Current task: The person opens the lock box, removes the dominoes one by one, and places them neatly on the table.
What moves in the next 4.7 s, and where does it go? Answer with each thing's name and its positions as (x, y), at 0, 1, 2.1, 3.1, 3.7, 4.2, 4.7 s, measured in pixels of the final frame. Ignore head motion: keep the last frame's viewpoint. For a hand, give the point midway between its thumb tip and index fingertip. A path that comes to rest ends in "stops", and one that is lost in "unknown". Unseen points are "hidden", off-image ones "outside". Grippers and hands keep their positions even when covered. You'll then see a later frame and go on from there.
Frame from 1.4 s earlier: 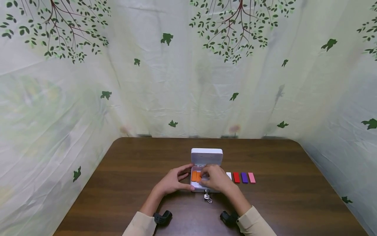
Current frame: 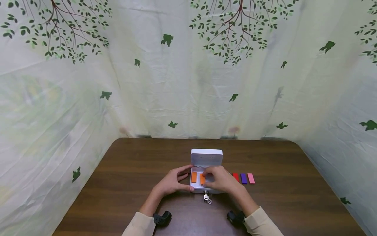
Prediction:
orange domino: (203, 179) (210, 174) (232, 168) (251, 170) (256, 175) (258, 178) (257, 178)
right hand: (198, 181) (206, 176) (227, 170) (246, 172) (251, 176) (253, 179) (253, 180)

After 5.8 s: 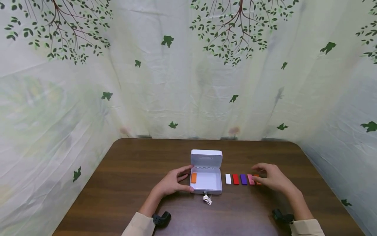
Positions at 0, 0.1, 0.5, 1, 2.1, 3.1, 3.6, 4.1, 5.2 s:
right hand: (246, 174) (242, 173) (232, 171) (223, 171) (200, 172) (190, 176) (188, 180) stops

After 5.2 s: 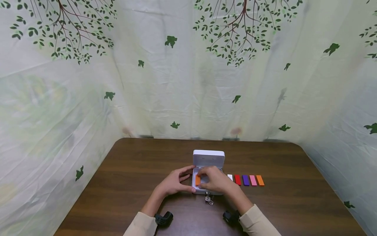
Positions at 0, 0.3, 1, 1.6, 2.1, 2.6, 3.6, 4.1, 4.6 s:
orange domino: (198, 180) (200, 180) (210, 177) (218, 176) (227, 174) (241, 172) (272, 175) (274, 178) (268, 179)
right hand: (193, 181) (195, 180) (204, 178) (214, 176) (222, 175) (236, 174) (266, 176) (268, 180) (262, 181)

